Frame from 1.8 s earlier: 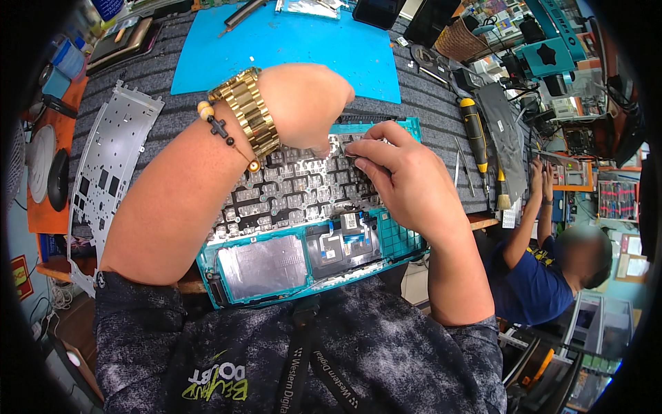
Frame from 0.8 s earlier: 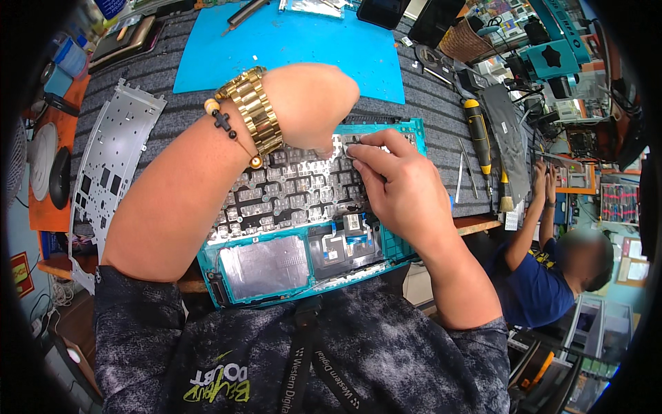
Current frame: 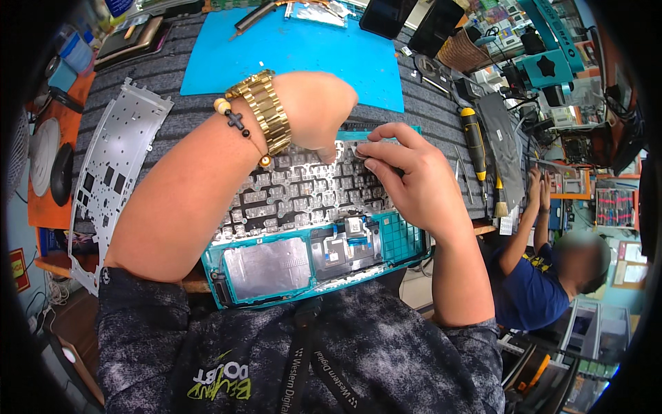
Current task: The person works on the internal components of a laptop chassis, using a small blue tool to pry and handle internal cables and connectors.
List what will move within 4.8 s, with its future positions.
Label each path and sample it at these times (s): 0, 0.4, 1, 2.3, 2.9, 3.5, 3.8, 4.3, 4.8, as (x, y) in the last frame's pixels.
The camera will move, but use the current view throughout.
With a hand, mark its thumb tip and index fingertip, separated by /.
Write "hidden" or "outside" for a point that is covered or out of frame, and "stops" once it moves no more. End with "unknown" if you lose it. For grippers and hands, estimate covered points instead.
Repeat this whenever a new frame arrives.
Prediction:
blue and black utility knife: (397, 172) (392, 173) (392, 177) (392, 170) (391, 166) (381, 175) (381, 171) (399, 164) (391, 170)

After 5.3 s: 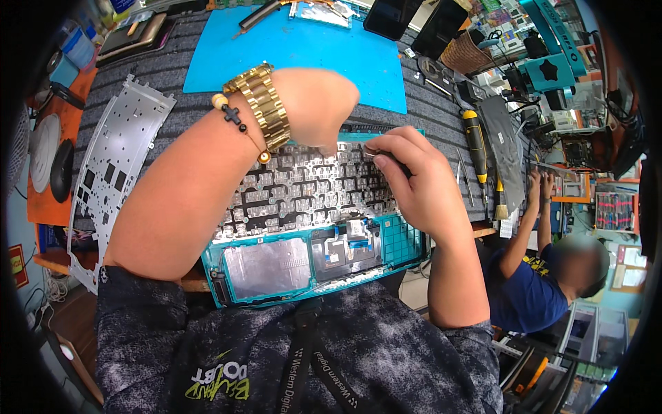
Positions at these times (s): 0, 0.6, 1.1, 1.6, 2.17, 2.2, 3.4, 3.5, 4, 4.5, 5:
blue and black utility knife: (403, 169) (431, 174) (422, 177) (404, 194) (395, 201) (395, 201) (390, 198) (391, 199) (391, 199) (387, 200) (396, 191)
left hand: (317, 151)/(324, 119) (305, 115)/(314, 115) (308, 122)/(308, 117) (311, 129)/(311, 118) (309, 128)/(312, 119) (310, 128)/(313, 119) (320, 166)/(330, 123) stops
right hand: (377, 160)/(372, 147) (409, 174)/(412, 144) (399, 173)/(408, 150) (380, 189)/(373, 169) (371, 195)/(363, 176) (370, 195)/(362, 177) (368, 190)/(361, 174) (369, 192)/(362, 174) (369, 190)/(362, 176) (363, 188)/(358, 173) (372, 186)/(365, 173)

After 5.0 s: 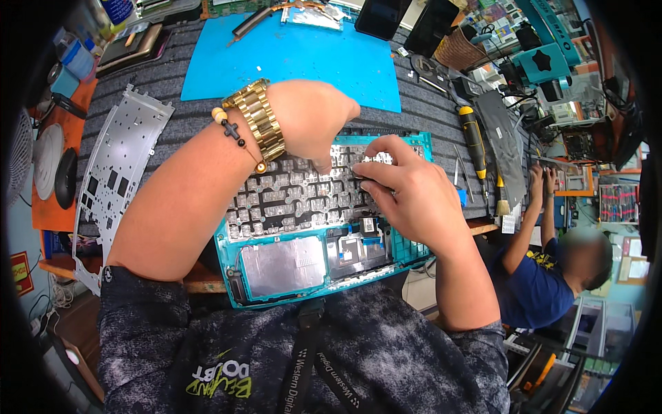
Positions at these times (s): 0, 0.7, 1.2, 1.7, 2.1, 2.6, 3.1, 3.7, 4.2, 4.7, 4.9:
blue and black utility knife: (393, 189) (418, 177) (393, 175) (393, 175) (391, 177) (419, 158) (418, 183) (415, 160) (447, 146) (481, 170) (480, 173)
right hand: (369, 186)/(362, 173) (371, 186)/(359, 175) (373, 178)/(355, 166) (374, 181)/(361, 167) (371, 182)/(361, 168) (379, 165)/(361, 153) (396, 187)/(374, 165) (391, 165)/(393, 154) (408, 143)/(419, 144) (522, 154)/(495, 163) (513, 154)/(487, 168)

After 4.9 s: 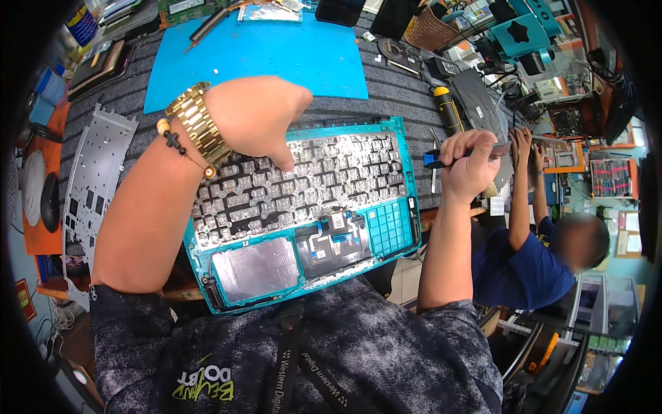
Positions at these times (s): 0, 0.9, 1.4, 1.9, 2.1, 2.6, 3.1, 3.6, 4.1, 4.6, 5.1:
blue and black utility knife: (460, 155) (404, 133) (358, 164) (357, 163) (356, 163) (359, 158) (374, 161) (384, 158) (379, 163) (362, 171) (359, 172)
left hand: (281, 169)/(282, 119) (272, 141)/(271, 120) (269, 131)/(269, 119) (271, 131)/(271, 120) (272, 132)/(271, 120) (273, 132)/(271, 120) (272, 133)/(270, 120) (299, 143)/(284, 120) (291, 134)/(281, 121) (275, 131)/(279, 119) (273, 131)/(278, 120)
right hand: (494, 132)/(468, 149) (399, 138)/(399, 115) (334, 165)/(316, 146) (333, 165)/(317, 147) (332, 165)/(318, 148) (329, 158)/(315, 142) (347, 159)/(332, 144) (361, 158)/(348, 140) (353, 163)/(338, 145) (338, 173)/(319, 156) (335, 172)/(317, 156)

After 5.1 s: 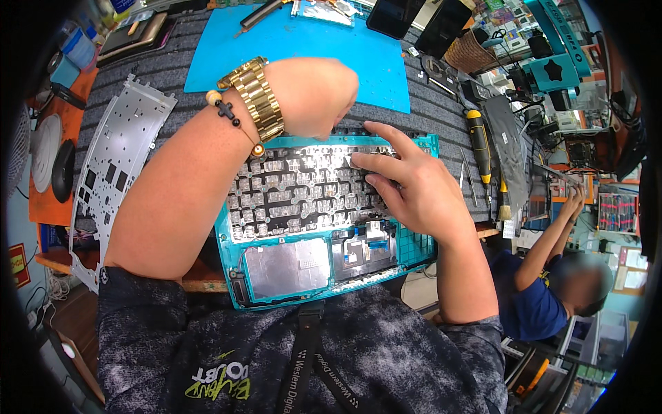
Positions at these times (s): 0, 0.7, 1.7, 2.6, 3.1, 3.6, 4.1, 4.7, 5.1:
blue and black utility knife: (395, 183) (392, 179) (404, 198) (401, 211) (392, 215) (411, 192) (421, 207) (407, 223) (403, 217)
left hand: (314, 131)/(320, 120) (314, 126)/(321, 119) (324, 127)/(327, 115) (322, 125)/(327, 115) stops
right hand: (371, 180)/(357, 162) (367, 174)/(356, 157) (383, 196)/(372, 177) (379, 202)/(370, 186) (372, 202)/(365, 184) (385, 192)/(372, 181) (397, 203)/(385, 186) (386, 214)/(376, 197) (384, 211)/(375, 195)

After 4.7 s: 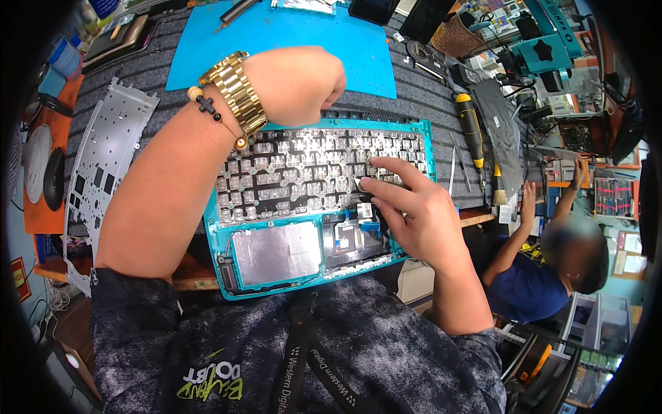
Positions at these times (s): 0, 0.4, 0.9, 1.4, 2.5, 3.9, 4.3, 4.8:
blue and black utility knife: (398, 210) (393, 204) (422, 198) (405, 199) (404, 202) (396, 195) (399, 209) (386, 203)
right hand: (377, 202)/(366, 185) (374, 200)/(364, 183) (395, 194)/(384, 178) (383, 195)/(371, 179) (382, 199)/(370, 184) (375, 213)/(359, 200) (376, 209)/(362, 199) (368, 203)/(348, 189)

